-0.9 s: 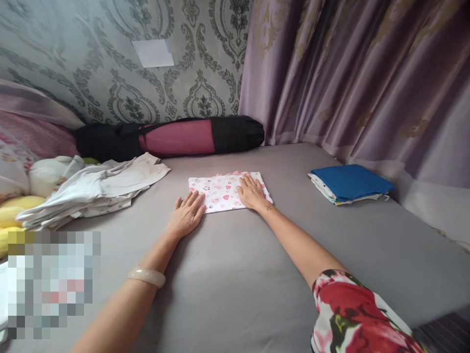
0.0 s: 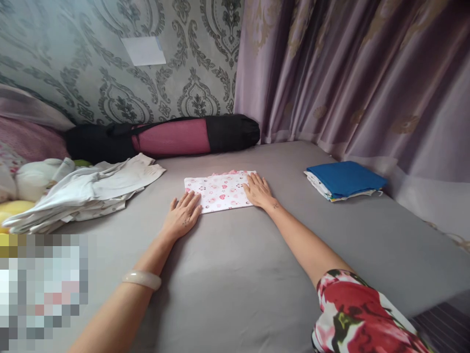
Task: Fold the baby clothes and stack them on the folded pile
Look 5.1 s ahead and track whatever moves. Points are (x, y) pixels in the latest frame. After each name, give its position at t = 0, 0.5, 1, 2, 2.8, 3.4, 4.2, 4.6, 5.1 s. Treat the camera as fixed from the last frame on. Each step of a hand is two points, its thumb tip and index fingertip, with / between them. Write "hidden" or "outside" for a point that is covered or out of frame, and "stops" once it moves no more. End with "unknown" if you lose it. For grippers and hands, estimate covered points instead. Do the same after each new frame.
pink-patterned baby shirt: (224, 191) (224, 191) (224, 191) (227, 191) (226, 188) (225, 173) (227, 210) stops
right hand: (244, 184)/(248, 176) (249, 181)/(253, 172) (251, 178)/(250, 176) (251, 177)/(250, 172) (254, 170)/(251, 167) (264, 159)/(260, 156) (275, 215)/(265, 215) (274, 220)/(263, 220) (246, 206)/(237, 200)

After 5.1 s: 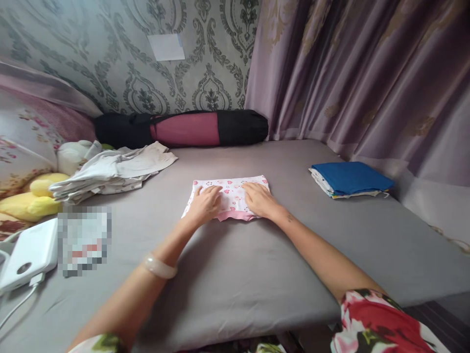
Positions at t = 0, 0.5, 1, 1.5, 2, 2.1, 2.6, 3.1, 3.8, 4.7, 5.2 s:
left hand: (217, 199)/(223, 191) (231, 192)/(232, 184) (228, 190)/(224, 185) (210, 190)/(209, 185) (206, 191)/(202, 184) (206, 191)/(202, 184) (215, 193)/(211, 186) (216, 194)/(211, 186) (227, 201)/(226, 191) (178, 196)/(180, 189) (177, 196)/(178, 190)
right hand: (249, 195)/(241, 189) (235, 192)/(232, 183) (242, 188)/(245, 180) (252, 185)/(255, 179) (256, 187)/(260, 180) (257, 187)/(260, 180) (247, 188)/(252, 180) (246, 189)/(250, 181) (235, 196)/(237, 185) (212, 203)/(216, 190) (206, 203)/(211, 191)

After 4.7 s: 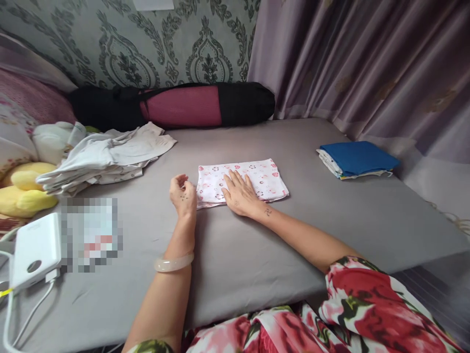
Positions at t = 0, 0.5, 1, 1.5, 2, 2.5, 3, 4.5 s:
left hand: (186, 183)/(187, 176) (184, 184)/(185, 177) (185, 183)/(186, 178) (185, 183)/(186, 178) (182, 183)/(184, 178) (181, 183)/(182, 177) (212, 185)/(215, 176) (225, 190)/(223, 180)
right hand: (223, 190)/(225, 176) (216, 190)/(219, 176) (211, 176)/(218, 167) (201, 177)/(207, 167) (199, 179)/(204, 168) (190, 181)/(194, 171) (219, 176)/(220, 165) (244, 173)/(246, 164)

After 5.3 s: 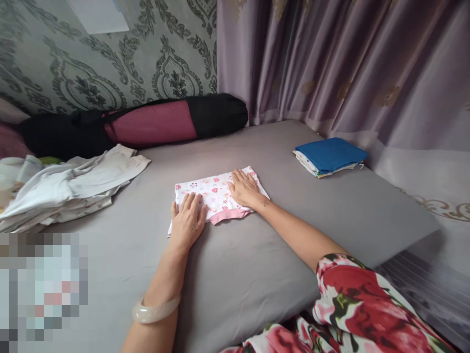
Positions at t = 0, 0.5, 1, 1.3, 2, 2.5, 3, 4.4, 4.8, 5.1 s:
pink-patterned baby shirt: (218, 196) (218, 196) (218, 196) (218, 196) (221, 197) (222, 198) (221, 198) (312, 153) (340, 140) (341, 141)
right hand: (229, 183)/(232, 173) (238, 175)/(245, 168) (242, 183)/(246, 172) (242, 184)/(246, 173) (249, 177)/(246, 173) (252, 182)/(254, 187) (248, 179)/(252, 182) (333, 139)/(335, 141) (356, 132)/(364, 126) (359, 135)/(364, 130)

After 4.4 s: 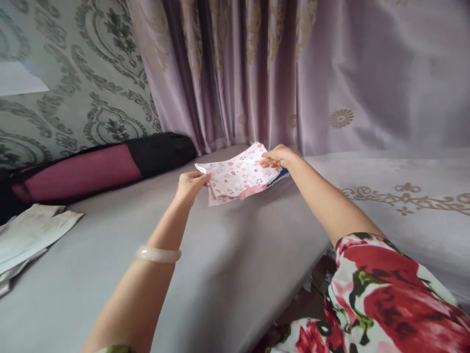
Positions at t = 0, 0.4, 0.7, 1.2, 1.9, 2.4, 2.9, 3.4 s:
pink-patterned baby shirt: (236, 175) (263, 154) (265, 153) (265, 160) (263, 159) (212, 182) stops
left hand: (211, 176)/(209, 181) (246, 165)/(246, 169) (251, 167)/(250, 171) (249, 178)/(247, 182) (229, 198)/(226, 198) (227, 201)/(225, 201) (205, 216)/(204, 215) (175, 221)/(176, 223)
right hand: (259, 157)/(261, 159) (277, 148)/(282, 143) (281, 150)/(284, 146) (279, 158)/(282, 152) (268, 164)/(271, 159) (248, 177)/(252, 169) (246, 180)/(247, 173) (205, 213)/(206, 203)

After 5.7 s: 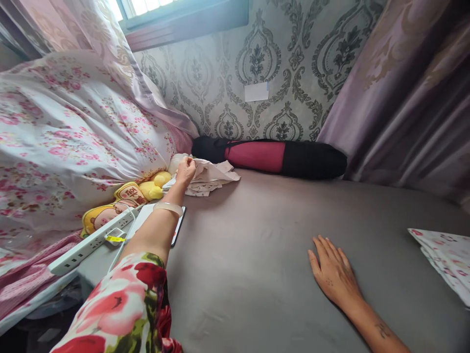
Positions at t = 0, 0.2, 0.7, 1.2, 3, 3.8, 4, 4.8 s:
white baby garment with ties: (207, 172) (212, 170) (229, 176) (233, 189) (301, 260) (292, 269) (288, 266) (289, 260)
left hand: (194, 162)/(195, 162) (200, 156)/(201, 156) (229, 158)/(226, 161) (261, 190)/(258, 193) (253, 224)/(251, 224) (259, 236)/(256, 231) (259, 235)/(256, 231) (254, 236)/(253, 234)
right hand: (312, 253)/(314, 240) (312, 253)/(314, 239) (313, 253)/(314, 240) (288, 224)/(288, 212) (347, 226)/(336, 223) (307, 243)/(297, 229) (306, 243)/(298, 231) (309, 233)/(304, 230)

